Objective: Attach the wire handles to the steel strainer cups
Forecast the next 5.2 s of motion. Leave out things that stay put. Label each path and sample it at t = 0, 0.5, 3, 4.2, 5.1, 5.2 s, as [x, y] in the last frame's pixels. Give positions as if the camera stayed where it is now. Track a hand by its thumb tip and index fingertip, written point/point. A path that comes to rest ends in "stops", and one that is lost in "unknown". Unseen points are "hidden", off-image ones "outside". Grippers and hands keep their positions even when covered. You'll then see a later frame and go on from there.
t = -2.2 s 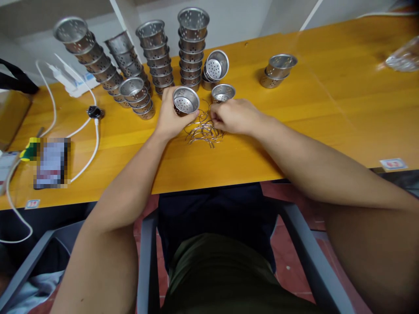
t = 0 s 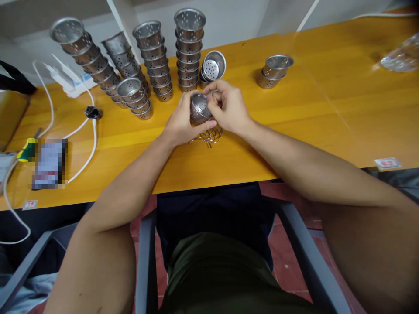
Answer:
perforated steel strainer cup: [200, 107] [193, 108] [282, 56] stops
curved wire handle: hidden hidden hidden [209, 122] [215, 112] [215, 112]
left hand: [211, 132]/[199, 95] [202, 123]/[196, 99] [184, 106]/[174, 72] [146, 89]/[115, 69] [142, 94]/[130, 83] [141, 94]/[131, 82]
right hand: [198, 98]/[197, 95] [200, 116]/[202, 110] [236, 74]/[245, 75] [210, 125]/[211, 124] [206, 117]/[215, 111] [206, 116]/[215, 111]

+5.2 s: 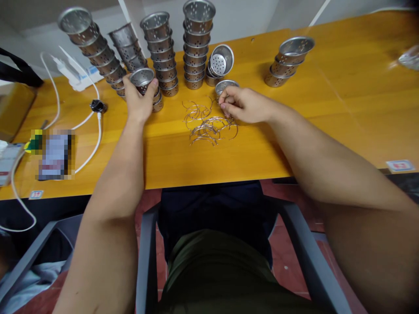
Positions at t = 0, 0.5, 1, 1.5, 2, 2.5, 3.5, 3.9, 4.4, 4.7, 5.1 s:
perforated steel strainer cup: [142, 80] [144, 79] [144, 77] [142, 68] [197, 102] [205, 104] [206, 103] [209, 107] stops
curved wire handle: [221, 108] [221, 108] [234, 90] [239, 82] [220, 93] [215, 90] [216, 91] [215, 95] [216, 98] [216, 98] [209, 110]
left hand: [146, 88]/[136, 76] [151, 83]/[137, 75] [151, 88]/[133, 71] [152, 81]/[126, 56] [210, 117]/[195, 85] [212, 120]/[200, 91] [214, 120]/[205, 86] [214, 130]/[206, 94] [216, 131]/[208, 96] [215, 130]/[208, 95] [220, 130]/[210, 93]
right hand: [212, 111]/[220, 107] [213, 110]/[222, 107] [222, 86]/[233, 85] [233, 74]/[237, 73] [215, 88]/[225, 89] [204, 92]/[219, 90] [206, 94]/[221, 94] [204, 99]/[218, 95] [205, 102]/[219, 99] [205, 102]/[218, 98] [198, 100]/[213, 96]

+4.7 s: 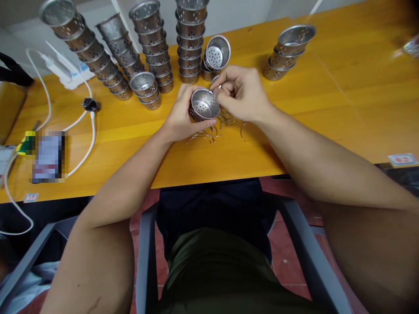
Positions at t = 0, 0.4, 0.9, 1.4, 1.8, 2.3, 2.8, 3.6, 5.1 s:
perforated steel strainer cup: [205, 105] [205, 104] [197, 103] [197, 102] [194, 96] [208, 68] [310, 5] [301, 21] [306, 22]
curved wire handle: [211, 94] [205, 107] [201, 107] [199, 106] [197, 99] hidden hidden hidden hidden
left hand: [212, 127]/[204, 91] [217, 127]/[206, 89] [206, 124]/[203, 93] [208, 115]/[200, 90] [205, 109]/[193, 84] [208, 109]/[193, 74] [201, 108]/[195, 82] [202, 111]/[199, 90] [204, 111]/[190, 76]
right hand: [200, 98]/[214, 93] [193, 96]/[209, 92] [204, 110]/[214, 100] [195, 114]/[211, 101] [198, 101]/[210, 89] [215, 93]/[215, 90] [312, 22]/[326, 12] [286, 65]/[299, 28] [212, 97]/[215, 96]

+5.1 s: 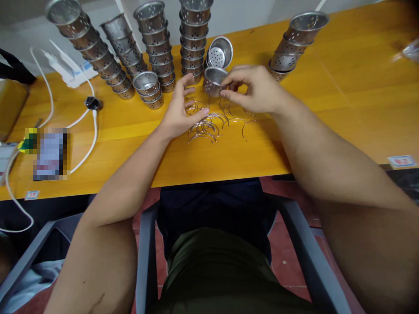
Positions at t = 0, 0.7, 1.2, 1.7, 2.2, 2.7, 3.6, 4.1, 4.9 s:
perforated steel strainer cup: [215, 82] [192, 93] [192, 95] [192, 95] [192, 94] [194, 100] [200, 102] [194, 99] [194, 99]
curved wire handle: hidden [211, 115] [219, 103] [231, 85] [222, 79] [208, 88] stops
left hand: [205, 111]/[192, 76] [203, 106]/[189, 64] [203, 110]/[191, 72] [206, 108]/[193, 73] [202, 106]/[192, 75] [205, 116]/[190, 85] [205, 125]/[194, 86] [209, 118]/[193, 82] [208, 120]/[193, 84]
right hand: [214, 97]/[217, 96] [211, 119]/[215, 114] [224, 108]/[223, 106] [217, 85]/[230, 81] [215, 85]/[223, 82] [204, 92]/[211, 93] [198, 95]/[204, 91] [198, 97]/[207, 92] [201, 99]/[211, 94]

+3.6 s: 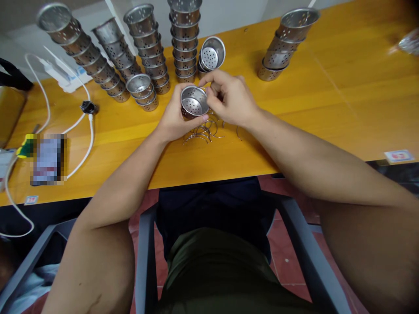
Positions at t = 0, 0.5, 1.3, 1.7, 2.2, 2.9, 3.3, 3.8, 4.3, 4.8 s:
curved wire handle: [204, 90] [202, 87] [202, 90] [203, 88] [203, 90] [204, 93] [203, 93] [204, 92] [198, 105] [196, 108]
left hand: [200, 125]/[188, 87] [204, 118]/[186, 84] [203, 120]/[187, 85] [202, 121]/[192, 90] [204, 119]/[192, 91] [205, 124]/[192, 91] [205, 120]/[193, 92] [204, 122]/[194, 92] [206, 126]/[197, 92] [203, 123]/[196, 98]
right hand: [192, 97]/[198, 92] [191, 98]/[200, 93] [194, 100]/[204, 95] [196, 98]/[204, 95] [193, 101]/[203, 97] [193, 101]/[199, 98] [194, 98]/[198, 97] [193, 99]/[198, 97] [188, 99]/[200, 98] [199, 115]/[205, 105]

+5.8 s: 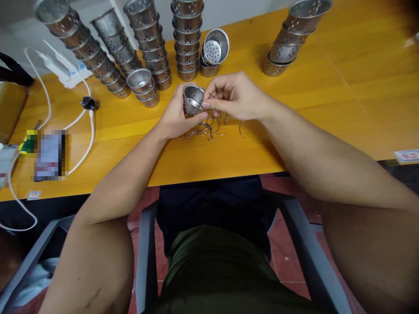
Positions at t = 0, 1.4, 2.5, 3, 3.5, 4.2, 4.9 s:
perforated steel strainer cup: [193, 99] [193, 98] hidden hidden [312, 3] [317, 2] [318, 2]
left hand: [206, 121]/[196, 88] [205, 118]/[194, 85] [199, 106]/[194, 82] [200, 106]/[194, 83] [201, 109]/[196, 86] [199, 106]/[195, 87] [194, 103]/[187, 79]
right hand: [195, 112]/[205, 104] [201, 122]/[198, 110] unknown

